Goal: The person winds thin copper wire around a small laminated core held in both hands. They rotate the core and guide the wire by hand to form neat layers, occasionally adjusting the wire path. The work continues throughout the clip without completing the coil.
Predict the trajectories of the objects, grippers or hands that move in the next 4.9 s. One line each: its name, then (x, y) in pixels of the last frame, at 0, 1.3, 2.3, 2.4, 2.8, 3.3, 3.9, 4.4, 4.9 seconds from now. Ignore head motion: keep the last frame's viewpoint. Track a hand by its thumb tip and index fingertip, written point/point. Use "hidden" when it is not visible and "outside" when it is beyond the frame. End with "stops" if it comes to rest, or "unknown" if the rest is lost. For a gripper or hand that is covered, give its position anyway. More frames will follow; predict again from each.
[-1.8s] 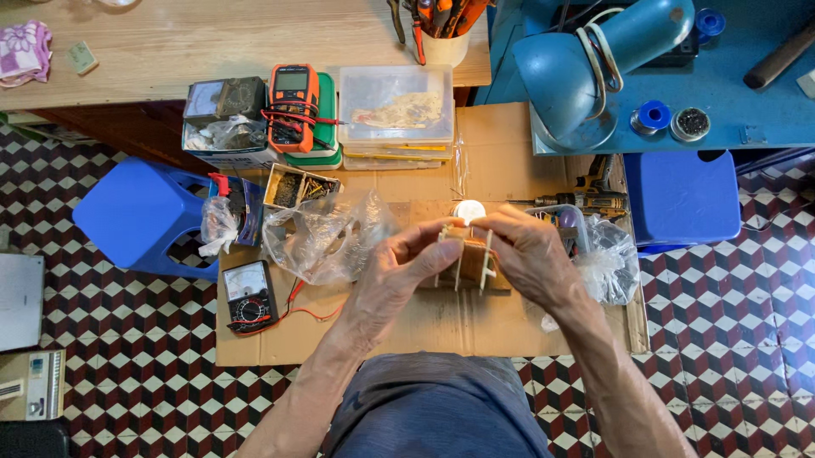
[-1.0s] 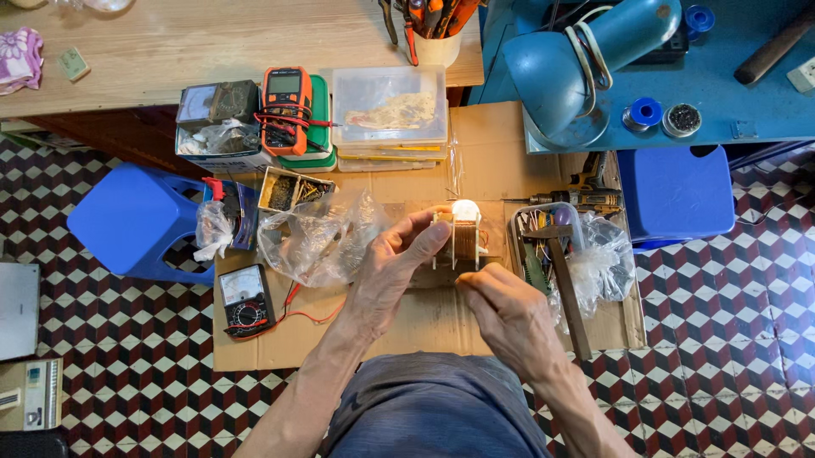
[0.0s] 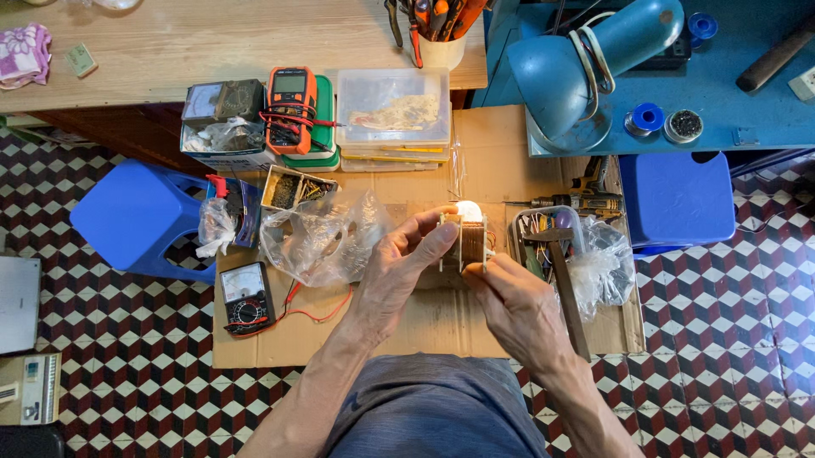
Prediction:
small transformer bobbin with copper winding: (466, 243) (470, 269) (457, 231) (453, 231) (450, 226) (445, 229) (436, 228) (441, 288) (465, 300)
thin copper wire strand: (466, 271) (471, 226) (465, 264) (462, 269) (464, 273) (472, 266) (469, 268) (471, 249) (477, 261)
left hand: (449, 231)/(457, 214) (448, 267)/(458, 238) (433, 230)/(434, 205) (425, 224)/(436, 207) (410, 214)/(440, 221) (402, 217)/(435, 225) (397, 215)/(426, 219) (416, 262)/(454, 258) (452, 326)/(464, 265)
right hand: (470, 277)/(467, 271) (473, 216)/(468, 209) (467, 290)/(468, 274) (468, 294)/(468, 279) (472, 293)/(471, 280) (481, 277)/(479, 271) (479, 280)/(477, 277) (481, 254)/(478, 251) (487, 268)/(487, 260)

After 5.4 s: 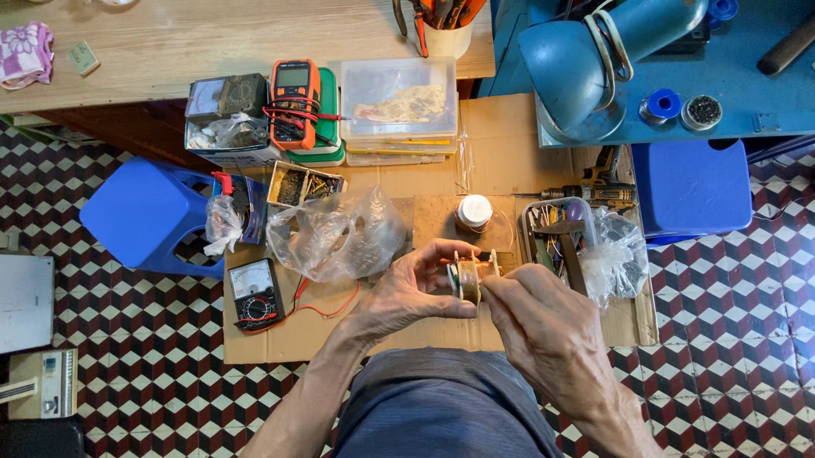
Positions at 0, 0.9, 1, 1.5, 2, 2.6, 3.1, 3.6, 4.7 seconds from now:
small transformer bobbin with copper winding: (474, 279) (448, 242) (446, 240) (451, 243) (453, 251) (483, 319) (482, 308) (473, 286) (467, 265)
thin copper wire strand: (486, 276) (479, 296) (479, 292) (484, 281) (494, 258) (499, 265) (493, 264) (483, 282) (488, 306)
left hand: (469, 314)/(474, 254) (414, 243)/(444, 223) (410, 236)/(442, 226) (409, 234)/(447, 234) (415, 237)/(450, 236) (459, 338)/(487, 277) (464, 335)/(479, 275) (474, 328)/(469, 262) (475, 306)/(456, 245)
right hand: (488, 301)/(488, 283) (490, 316)/(490, 303) (490, 309)/(491, 300) (499, 294)/(498, 288) (493, 275)/(492, 270) (512, 261)/(510, 253) (503, 266)/(503, 252) (488, 309)/(487, 285) (498, 323)/(498, 312)

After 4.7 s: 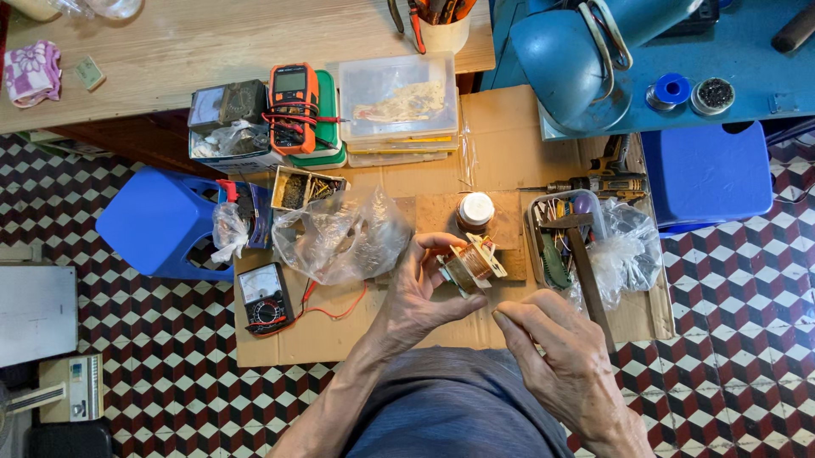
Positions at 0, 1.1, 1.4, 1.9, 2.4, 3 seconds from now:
small transformer bobbin with copper winding: (470, 265) (446, 244) (441, 241) (445, 246) (436, 261) (448, 314)
thin copper wire strand: (493, 305) (485, 289) (479, 297) (481, 282) (488, 267) (491, 292)
left hand: (479, 305)/(459, 244) (426, 256)/(430, 227) (424, 254)/(423, 221) (416, 246)/(435, 233) (399, 252)/(432, 251) (415, 295)/(456, 304)
right hand: (503, 323)/(503, 312) (496, 305)/(495, 296) (490, 312)/(489, 304) (492, 297)/(491, 289) (489, 304)/(488, 295) (489, 337)/(487, 330)

